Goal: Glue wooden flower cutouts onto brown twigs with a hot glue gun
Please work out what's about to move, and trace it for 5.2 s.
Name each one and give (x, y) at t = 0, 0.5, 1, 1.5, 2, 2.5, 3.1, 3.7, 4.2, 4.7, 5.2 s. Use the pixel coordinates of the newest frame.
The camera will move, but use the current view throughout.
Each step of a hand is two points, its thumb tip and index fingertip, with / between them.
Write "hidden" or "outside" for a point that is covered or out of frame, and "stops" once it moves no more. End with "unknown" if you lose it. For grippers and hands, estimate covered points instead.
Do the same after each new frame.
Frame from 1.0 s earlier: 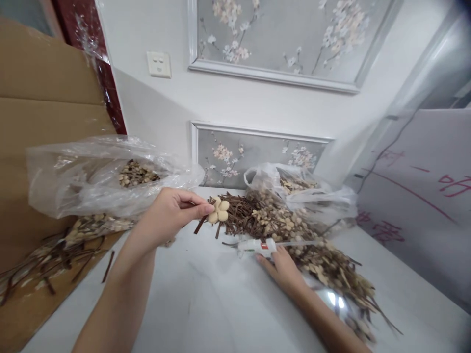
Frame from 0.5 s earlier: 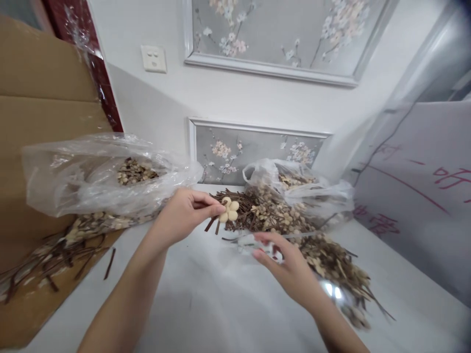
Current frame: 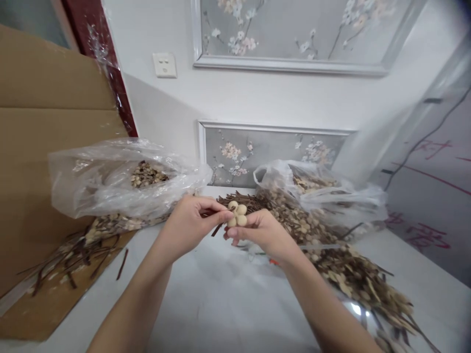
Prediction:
cream wooden flower with brown twigs: (237, 215) (239, 220) (244, 244) (246, 214) (243, 216) (242, 216) (243, 216) (246, 217) (247, 218) (252, 216) (253, 220)
left hand: (230, 213)/(231, 220) (237, 218)/(233, 227) (240, 236)/(240, 246) (235, 218)/(232, 225) (240, 224)/(237, 229) (240, 222)/(236, 228) (242, 223)/(238, 229) (240, 222)/(235, 224) (239, 217)/(224, 237) (244, 220)/(234, 234) (244, 220)/(236, 228)

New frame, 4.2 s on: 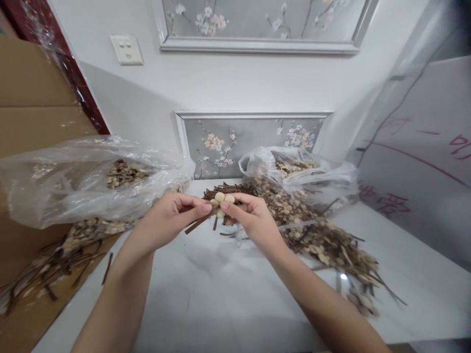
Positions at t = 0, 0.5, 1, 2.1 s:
left hand: (211, 205)/(199, 226) (218, 206)/(211, 222) (218, 206)/(211, 216) (221, 204)/(215, 219)
right hand: (221, 202)/(216, 201) (225, 200)/(220, 196) (225, 202)/(221, 205) (224, 207)/(220, 216)

